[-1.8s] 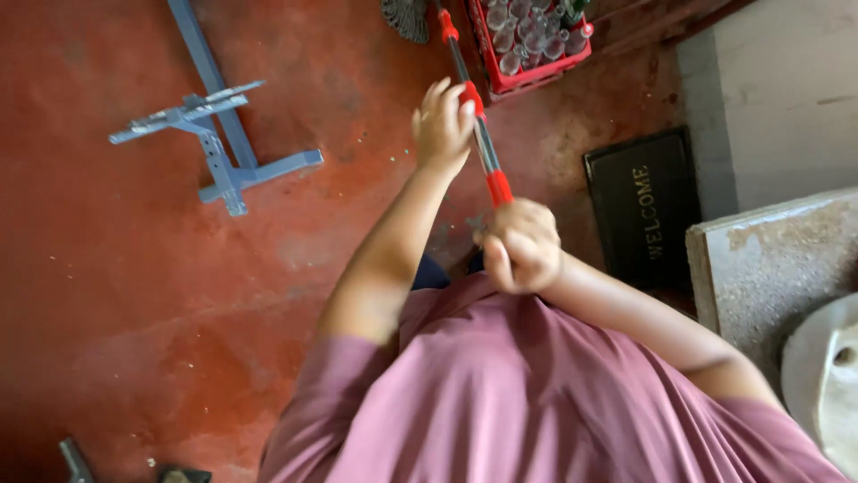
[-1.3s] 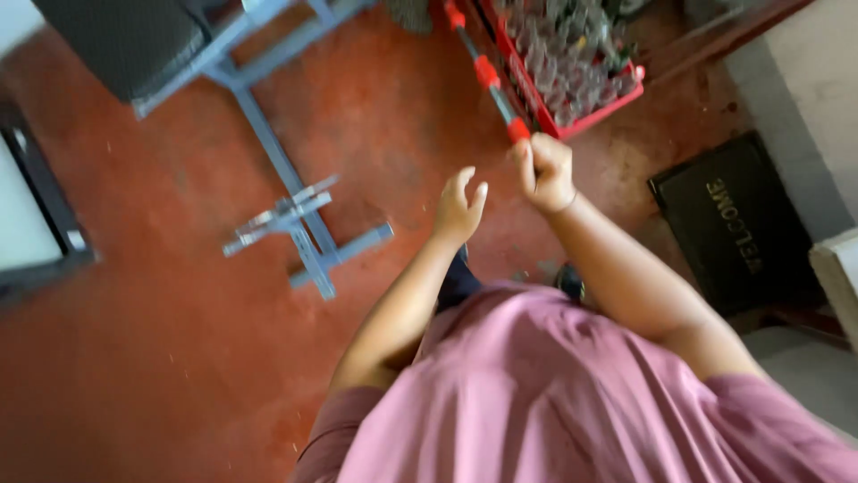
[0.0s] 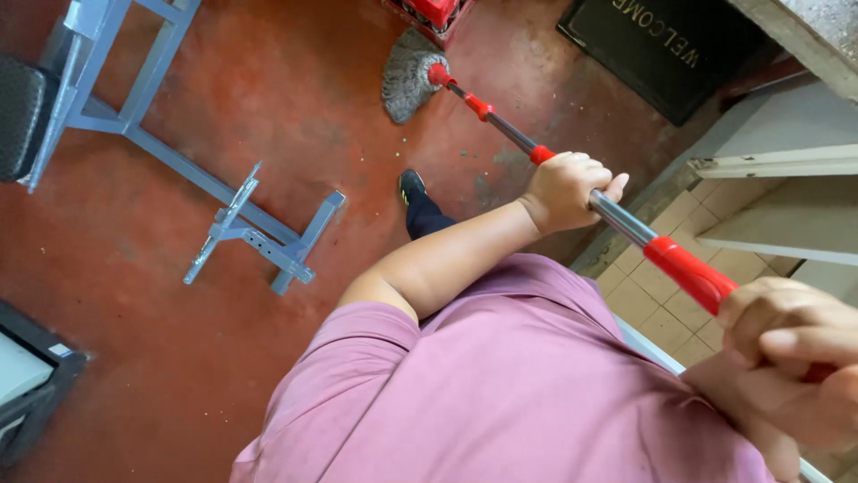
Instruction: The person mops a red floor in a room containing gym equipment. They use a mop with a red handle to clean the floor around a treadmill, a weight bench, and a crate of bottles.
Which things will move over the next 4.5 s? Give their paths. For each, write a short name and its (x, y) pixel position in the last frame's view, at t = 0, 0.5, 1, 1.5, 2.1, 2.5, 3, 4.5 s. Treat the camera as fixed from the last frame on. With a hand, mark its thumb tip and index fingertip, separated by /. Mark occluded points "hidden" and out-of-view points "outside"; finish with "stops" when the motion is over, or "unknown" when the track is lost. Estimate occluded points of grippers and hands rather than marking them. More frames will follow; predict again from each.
mop with red handle: (536, 153) (539, 130) (461, 80) outside (447, 78) (442, 61) (402, 19) outside
left hand: (612, 174)/(596, 191) (609, 179)/(604, 183) (510, 141)/(504, 139) (400, 90)/(374, 37) (566, 138)/(549, 131) (573, 103)/(554, 112) (506, 91)/(498, 76) outside
right hand: (727, 350)/(774, 333) (841, 296)/(798, 309) (648, 189)/(618, 191) (402, 52)/(390, 63) (650, 159)/(622, 159) (684, 125)/(652, 111) (569, 54)/(540, 56) outside

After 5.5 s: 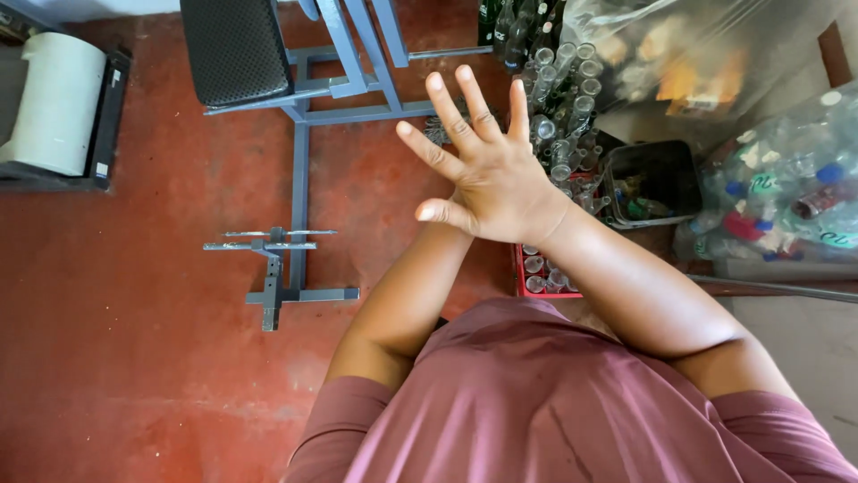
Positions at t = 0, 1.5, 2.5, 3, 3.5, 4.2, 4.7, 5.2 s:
mop with red handle: (437, 131) (376, 208) (302, 262) (330, 221) (362, 217) (438, 259) (371, 266) (324, 245)
left hand: (480, 151)/(480, 138) (399, 287)/(418, 257) (338, 332)/(367, 315) (352, 246)/(398, 252) (401, 264)/(455, 246) (522, 356)/(524, 320) (459, 365)/(455, 321) (416, 295)/(404, 270)
right hand: (415, 214)/(401, 127) (370, 249)/(368, 266) (278, 360)/(289, 342) (339, 266)/(349, 266) (370, 260)/(377, 266) (606, 411)/(577, 403) (488, 424)/(482, 416) (429, 264)/(424, 283)

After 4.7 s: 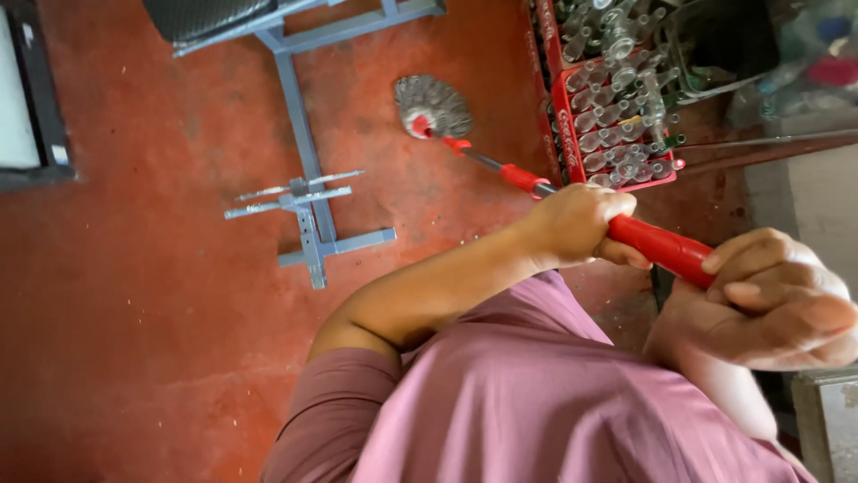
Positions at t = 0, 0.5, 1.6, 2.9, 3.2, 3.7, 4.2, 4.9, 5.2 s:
mop with red handle: (519, 178) (436, 168) (588, 88) (449, 175) (428, 221) (371, 184) (382, 221) (561, 229) (602, 253)
left hand: (642, 266)/(612, 223) (550, 206)/(515, 183) (658, 171)/(623, 132) (498, 253)/(489, 209) (508, 291)/(493, 238) (429, 247)/(418, 206) (441, 250)/(418, 248) (652, 224)/(627, 228) (681, 240)/(654, 264)
right hand: (834, 309)/(752, 308) (618, 156)/(592, 183) (759, 178)/(700, 196) (492, 287)/(489, 285) (518, 359)/(501, 349) (418, 278)/(411, 268) (444, 331)/(432, 319) (756, 259)/(732, 252) (798, 306)/(795, 325)

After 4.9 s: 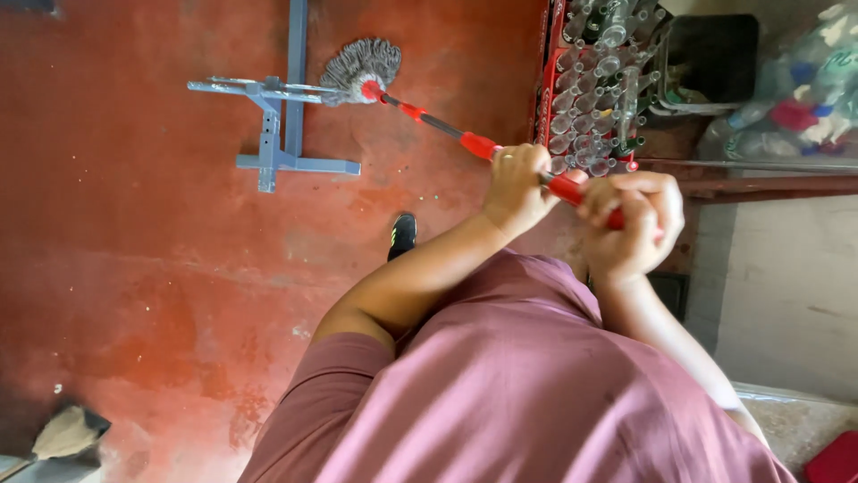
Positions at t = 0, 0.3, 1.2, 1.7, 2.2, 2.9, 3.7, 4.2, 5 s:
mop with red handle: (477, 145) (494, 156) (374, 111) (321, 82) (354, 119) (509, 201) (451, 228) (290, 283) (333, 243)
left hand: (569, 177)/(544, 172) (578, 180)/(549, 197) (462, 170)/(451, 162) (385, 124)/(372, 132) (424, 158)/(406, 162) (579, 217)/(558, 243) (492, 259)/(474, 255) (358, 293)/(347, 296) (413, 242)/(394, 256)
right hand: (626, 197)/(610, 188) (633, 224)/(622, 235) (450, 177)/(438, 184) (340, 159)/(324, 156) (382, 207)/(370, 203) (601, 304)/(565, 300) (394, 361)/(384, 358) (226, 465)/(225, 445) (407, 339)/(386, 343)

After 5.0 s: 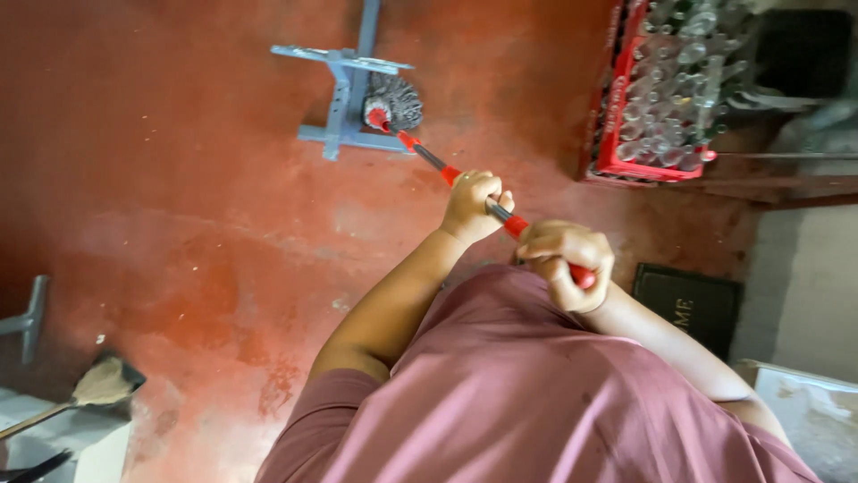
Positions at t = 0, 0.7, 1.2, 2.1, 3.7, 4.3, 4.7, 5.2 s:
mop with red handle: (450, 174) (678, 131) (655, 59) (632, 62) (359, 261) (276, 214) (230, 139) (197, 60)
left hand: (511, 193)/(490, 205) (719, 175)/(739, 146) (608, 181)/(613, 132) (573, 193)/(557, 164) (397, 233)/(392, 244) (321, 199)/(316, 207) (287, 143)/(283, 149) (273, 86)/(266, 85)
right hand: (545, 254)/(521, 259) (818, 219)/(814, 227) (662, 146)/(652, 142) (631, 143)/(625, 137) (409, 325)/(394, 337) (287, 277)/(277, 286) (218, 171)/(230, 181) (131, 92)/(124, 112)

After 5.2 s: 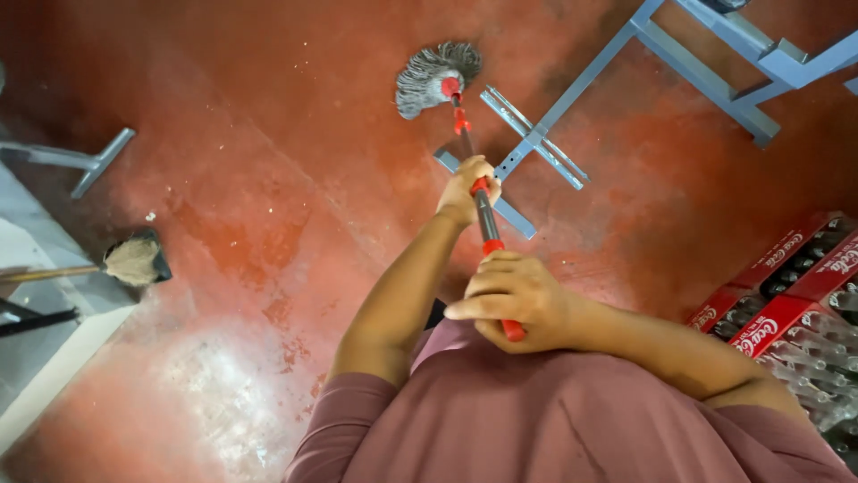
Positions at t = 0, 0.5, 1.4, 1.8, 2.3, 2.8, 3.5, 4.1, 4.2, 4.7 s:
mop with red handle: (479, 184) (403, 90) outside outside outside outside outside outside outside outside
left hand: (494, 184)/(489, 182) (449, 119)/(440, 117) outside outside outside outside outside outside outside outside
right hand: (475, 310)/(453, 316) (326, 164)/(327, 164) outside outside outside outside outside outside outside outside

